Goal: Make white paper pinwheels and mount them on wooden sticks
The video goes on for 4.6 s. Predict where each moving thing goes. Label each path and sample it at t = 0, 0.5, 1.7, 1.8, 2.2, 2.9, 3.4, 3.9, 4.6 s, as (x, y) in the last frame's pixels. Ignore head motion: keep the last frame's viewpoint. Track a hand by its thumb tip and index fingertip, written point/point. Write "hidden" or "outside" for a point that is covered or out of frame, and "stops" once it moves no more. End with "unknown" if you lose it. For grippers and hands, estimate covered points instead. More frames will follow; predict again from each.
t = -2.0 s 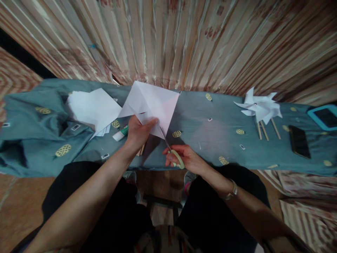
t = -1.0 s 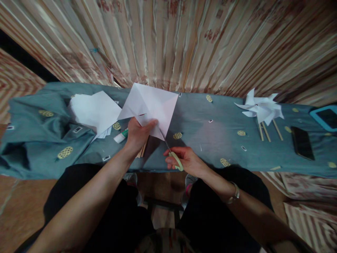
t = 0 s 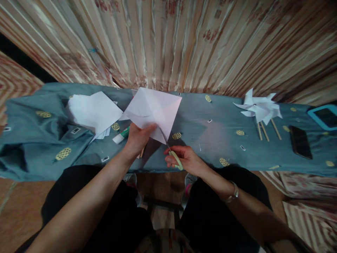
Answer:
creased white paper square: (153, 114) (153, 114) (158, 117) (158, 117) (158, 117) (159, 119) stops
left hand: (157, 123)/(153, 116) (156, 123)/(152, 114) (161, 127)/(157, 119) (162, 127)/(157, 120) (162, 128)/(158, 121) stops

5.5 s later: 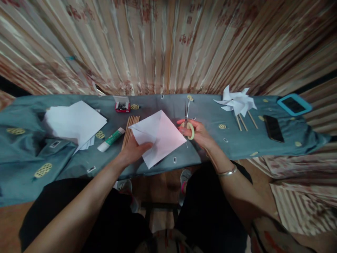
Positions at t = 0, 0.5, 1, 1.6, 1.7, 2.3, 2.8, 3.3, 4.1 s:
creased white paper square: (158, 138) (159, 121) (148, 121) (126, 113) (128, 115) (133, 117) stops
scissors with pale yellow handles: (187, 122) (185, 119) (175, 121) (160, 151) (160, 152) (159, 152) stops
left hand: (153, 143)/(149, 131) (140, 124)/(146, 121) (140, 126)/(144, 122) (112, 119)/(113, 113) (114, 119)/(115, 113) (120, 121)/(120, 116) (121, 122)/(125, 119) (121, 122)/(122, 116) (120, 123)/(122, 117)
right hand: (176, 130)/(178, 124) (173, 125)/(177, 123) (161, 127)/(165, 125) (153, 159)/(153, 157) (152, 161)/(153, 160) (151, 161)/(152, 161) stops

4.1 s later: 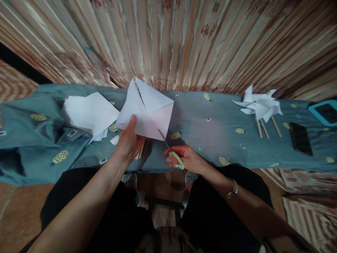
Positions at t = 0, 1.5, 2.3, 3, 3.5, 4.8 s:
creased white paper square: (146, 112) (153, 118) (153, 118) (157, 120) (158, 120) (152, 119)
scissors with pale yellow handles: (170, 150) (171, 149) (171, 148) (171, 148) (171, 148) (206, 134)
left hand: (135, 117)/(136, 111) (141, 120)/(145, 118) (143, 122)/(145, 118) (145, 123)/(147, 120) (146, 124)/(149, 121) (139, 120)/(143, 115)
right hand: (164, 163)/(165, 158) (164, 159)/(164, 156) (163, 158)/(165, 149) (163, 158)/(165, 148) (163, 157)/(164, 146) (195, 139)/(193, 137)

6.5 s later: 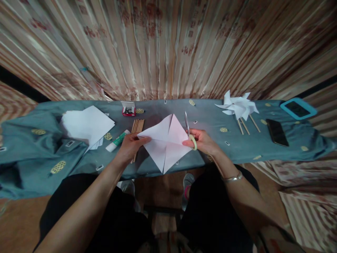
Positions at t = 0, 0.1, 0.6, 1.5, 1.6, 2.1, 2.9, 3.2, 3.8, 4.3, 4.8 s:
creased white paper square: (167, 141) (168, 142) (170, 142) (171, 146) (171, 147) (172, 147) (172, 147) (172, 147) (172, 147) (172, 147) (167, 138)
scissors with pale yellow handles: (190, 134) (190, 134) (201, 128) (170, 134) (172, 134) (171, 135) (171, 135) (170, 135) (170, 135) (184, 130) (183, 128)
left hand: (154, 138)/(151, 136) (154, 139)/(152, 137) (158, 141)/(157, 136) (160, 144)/(157, 130) (160, 144)/(157, 130) (162, 143)/(155, 128) (159, 143)/(154, 129) (156, 144)/(152, 130) (152, 144)/(149, 130) (149, 141)/(148, 127) (150, 129)/(146, 122)
right hand: (182, 145)/(182, 138) (183, 146)/(182, 138) (191, 129)/(195, 122) (168, 141)/(172, 127) (170, 140)/(174, 128) (171, 140)/(173, 129) (171, 141)/(173, 130) (171, 141)/(173, 130) (171, 141)/(173, 130) (176, 134)/(182, 124) (177, 136)/(179, 128)

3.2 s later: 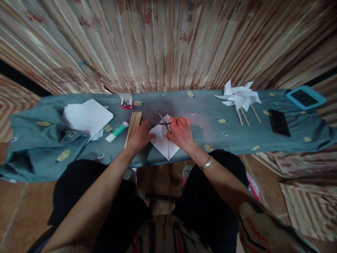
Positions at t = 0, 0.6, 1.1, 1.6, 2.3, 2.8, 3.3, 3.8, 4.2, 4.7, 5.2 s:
creased white paper square: (167, 137) (167, 137) (167, 137) (162, 128) (157, 118) (136, 105) (141, 108) (145, 111) stops
scissors with pale yellow handles: (166, 126) (167, 126) (180, 121) (178, 118) (178, 108) (173, 124) (176, 132) (175, 133) stops
left hand: (153, 135)/(149, 122) (149, 135)/(146, 121) (145, 132)/(145, 118) (145, 120)/(143, 113) (155, 125)/(156, 124) (136, 118)/(135, 115) (141, 120)/(139, 116) (143, 121)/(142, 117) stops
right hand: (168, 132)/(169, 121) (168, 131)/(169, 121) (172, 124)/(178, 115) (171, 126)/(175, 119) (169, 112)/(174, 112) (170, 131)/(168, 128) (174, 140)/(171, 137) (174, 142)/(171, 139) (174, 142)/(171, 140) stops

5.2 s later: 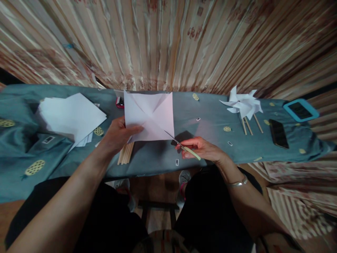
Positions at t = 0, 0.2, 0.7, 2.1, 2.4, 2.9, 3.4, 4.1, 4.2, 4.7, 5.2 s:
creased white paper square: (150, 117) (150, 117) (149, 117) (155, 122) (155, 122) (158, 125) (159, 125) (158, 126) (158, 126) (155, 123) (168, 137)
scissors with pale yellow handles: (181, 145) (181, 145) (181, 145) (180, 145) (180, 145) (180, 146) (180, 146) (179, 145) (179, 145) (183, 148) (205, 128)
left hand: (146, 129)/(144, 123) (146, 129)/(144, 123) (146, 128)/(144, 124) (153, 133)/(149, 128) (152, 133)/(149, 128) (153, 135)/(151, 130) (153, 137)/(152, 132) (154, 136)/(151, 132) (154, 136)/(151, 132) (152, 133)/(149, 129) (165, 146)/(162, 138)
right hand: (181, 157)/(175, 151) (181, 156)/(175, 151) (180, 157)/(175, 152) (180, 159)/(179, 153) (179, 158)/(179, 154) (178, 159)/(180, 155) (176, 159)/(178, 155) (176, 158)/(179, 156) (175, 158)/(178, 155) (183, 163)/(179, 152) (202, 132)/(209, 126)

